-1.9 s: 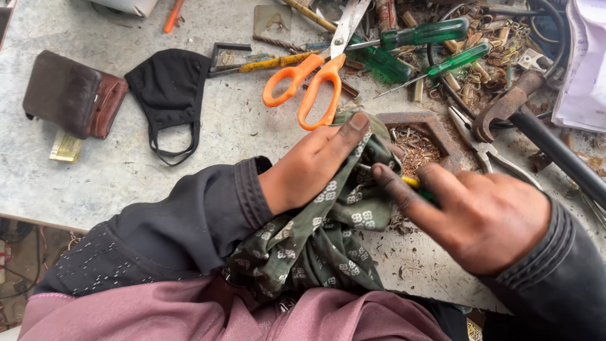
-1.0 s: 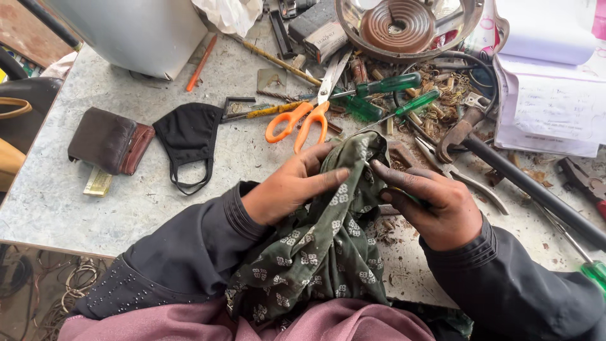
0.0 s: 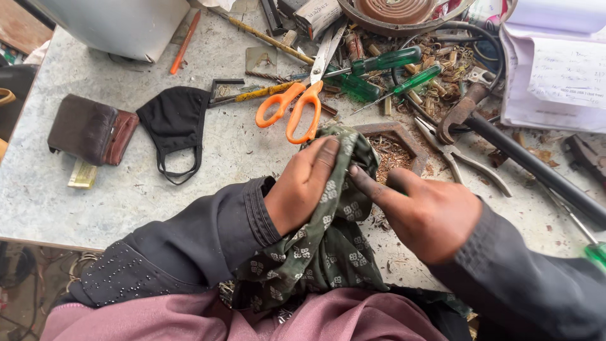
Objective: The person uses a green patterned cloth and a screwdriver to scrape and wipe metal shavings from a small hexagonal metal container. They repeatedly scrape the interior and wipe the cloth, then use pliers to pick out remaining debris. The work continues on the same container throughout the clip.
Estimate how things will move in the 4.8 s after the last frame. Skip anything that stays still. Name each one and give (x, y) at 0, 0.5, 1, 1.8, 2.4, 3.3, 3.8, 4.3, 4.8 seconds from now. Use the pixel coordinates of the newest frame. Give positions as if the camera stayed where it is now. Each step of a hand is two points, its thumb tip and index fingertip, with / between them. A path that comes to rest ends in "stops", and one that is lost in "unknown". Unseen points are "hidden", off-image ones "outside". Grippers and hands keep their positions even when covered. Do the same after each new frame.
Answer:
green patterned cloth wrapped around copper windings: (320, 232) (312, 237) (310, 225) (310, 229) (303, 232) (323, 228) (309, 232) (310, 217) (306, 213)
green screwdriver with yellow collar: hidden hidden hidden (393, 196) (373, 192) (359, 167) (393, 176) (384, 174) (372, 164)
left hand: (335, 144)/(352, 154) (365, 210)/(354, 146) (331, 149)/(349, 156) (322, 168)/(342, 152) (324, 171)/(342, 156) (339, 138)/(341, 126) (356, 165)/(360, 152) (310, 122)/(323, 99) (307, 131)/(314, 104)
right hand: (390, 210)/(350, 170) (377, 190)/(358, 169) (392, 212)/(355, 175) (409, 222)/(370, 195) (391, 214)/(359, 193) (390, 198)/(364, 170) (401, 195)/(376, 173) (399, 200)/(372, 168) (392, 193)/(371, 154)

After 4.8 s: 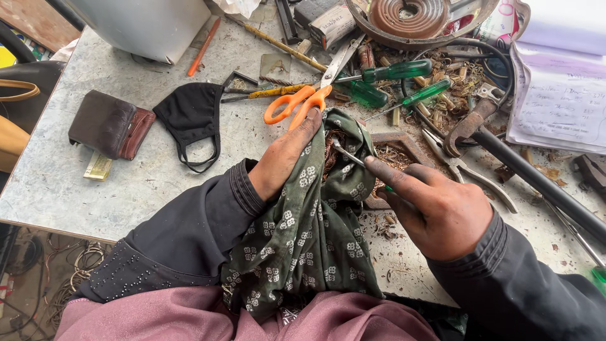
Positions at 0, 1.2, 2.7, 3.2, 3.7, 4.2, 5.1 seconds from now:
green patterned cloth wrapped around copper windings: (303, 218) (298, 243) (317, 233) (314, 236) (318, 239) (315, 239) (312, 244)
green screwdriver with yellow collar: (371, 171) (353, 193) (424, 154) (393, 190) (417, 153) (402, 171) (406, 163)
left hand: (310, 137)/(319, 112) (333, 145)/(356, 168) (329, 162)/(350, 154) (352, 184)/(369, 170) (347, 186)/(366, 181) (349, 188)/(367, 182) (344, 213)/(371, 141)
right hand: (389, 201)/(371, 161) (369, 187)/(353, 171) (397, 156)/(404, 143) (394, 190)/(383, 166) (394, 168)/(392, 163) (402, 183)/(396, 165) (384, 185)/(382, 169)

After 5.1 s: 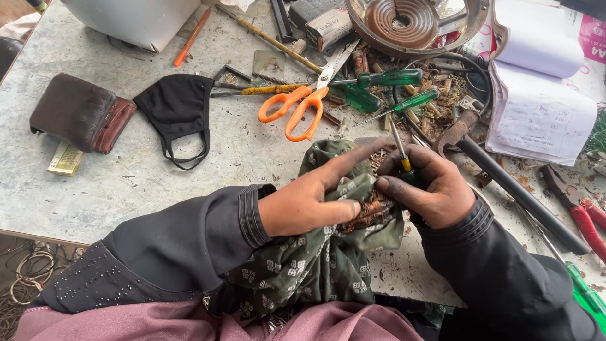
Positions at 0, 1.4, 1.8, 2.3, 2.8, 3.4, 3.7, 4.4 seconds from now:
green patterned cloth wrapped around copper windings: (317, 242) (318, 240) (310, 233) (301, 229) (295, 236) (303, 241) (298, 239) (295, 243)
green screwdriver with yellow collar: (406, 164) (413, 164) (388, 169) (374, 175) (372, 201) (374, 198) (382, 204) (373, 201)
left hand: (353, 210)/(381, 141) (344, 212)/(384, 149) (332, 150)/(353, 138) (315, 143)/(332, 124) (353, 179)/(360, 167) (352, 156)/(365, 173) (355, 162)/(359, 173) (359, 159)/(357, 175)
right hand: (385, 184)/(383, 169) (404, 177)/(398, 169) (399, 192)/(390, 147) (402, 207)/(377, 178) (397, 229)/(370, 204) (395, 224)/(376, 198) (408, 227)/(382, 203) (397, 228)/(372, 200)

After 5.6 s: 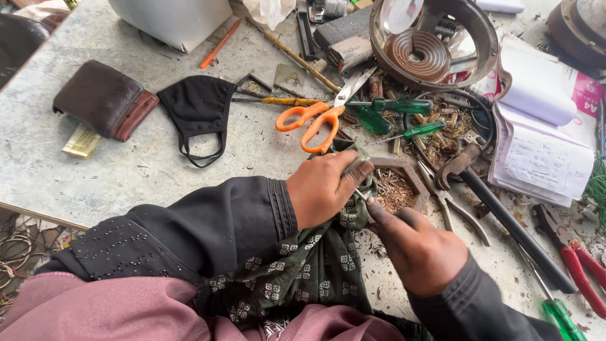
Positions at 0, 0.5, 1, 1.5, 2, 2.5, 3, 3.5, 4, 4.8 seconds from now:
green patterned cloth wrapped around copper windings: (305, 248) (299, 253) (295, 249) (307, 243) (297, 251) (290, 253) (296, 248) (303, 247) (293, 252) (311, 237)
green screwdriver with yellow collar: (369, 203) (387, 182) (380, 197) (372, 193) (392, 212) (382, 176) (395, 195) (391, 193) (383, 169) (394, 190)
left hand: (368, 169)/(355, 170) (361, 178)/(364, 166) (353, 154)/(343, 180) (334, 147)/(347, 129) (368, 185)/(369, 170) (357, 163)/(359, 171) (356, 149)/(347, 172) (357, 151)/(350, 171) (369, 188)/(374, 171) (353, 144)/(338, 175)
right hand: (386, 237)/(372, 204) (384, 201)/(369, 184) (397, 219)/(376, 191) (389, 223)/(372, 193) (387, 227)/(373, 195) (387, 195)/(370, 176) (406, 223)/(391, 185) (398, 218)/(384, 185) (392, 174)/(383, 165) (410, 217)/(389, 180)

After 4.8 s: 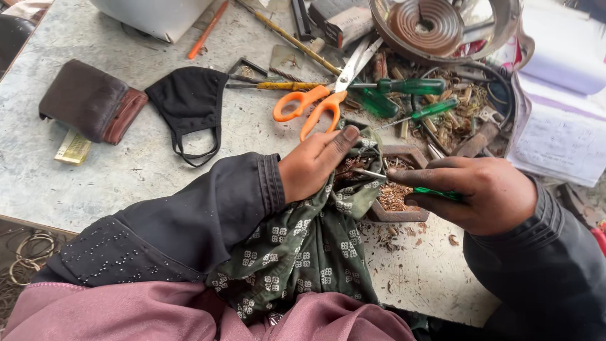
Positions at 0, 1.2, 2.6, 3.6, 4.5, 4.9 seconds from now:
green patterned cloth wrapped around copper windings: (312, 232) (303, 241) (315, 230) (312, 234) (315, 230) (315, 228)
green screwdriver with yellow collar: (398, 180) (377, 195) (397, 159) (369, 173) (371, 213) (369, 219)
left hand: (351, 134)/(339, 166) (363, 160)/(354, 176) (344, 132)/(363, 119) (344, 139)/(364, 146) (322, 131)/(345, 132) (329, 137)/(358, 147)
right hand: (416, 207)/(392, 170) (398, 221)/(373, 192) (371, 195)/(386, 166) (368, 192)/(368, 161) (391, 242)/(373, 199) (387, 246)/(366, 207)

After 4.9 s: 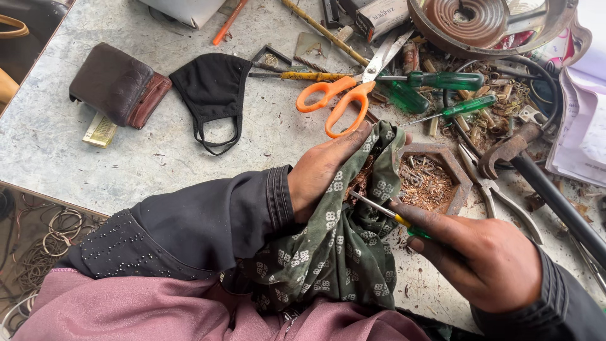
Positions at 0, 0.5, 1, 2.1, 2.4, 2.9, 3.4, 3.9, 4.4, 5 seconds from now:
green patterned cloth wrapped around copper windings: (341, 227) (335, 232) (338, 228) (347, 245) (348, 225) (342, 225) (337, 227) (336, 229) (358, 223) (342, 226)
green screwdriver with yellow collar: (401, 220) (383, 222) (370, 220) (398, 231) (390, 218) (387, 218) (385, 227) (383, 230) (372, 228) (380, 229)
left hand: (361, 129)/(393, 141) (362, 129)/(386, 160) (341, 112)/(353, 145) (392, 170)/(391, 162) (374, 158)/(377, 146) (352, 143)/(375, 141) (364, 162)/(384, 167) (368, 169)/(381, 175) (364, 158)/(373, 166) (353, 156)/(364, 167)
right hand: (419, 251)/(398, 207) (402, 255)/(379, 218) (380, 247)/(372, 221) (393, 248)/(379, 224) (421, 255)/(388, 218) (415, 253)/(386, 214) (415, 266)/(378, 226) (403, 264)/(369, 224) (384, 255)/(369, 221) (412, 265)/(378, 228)

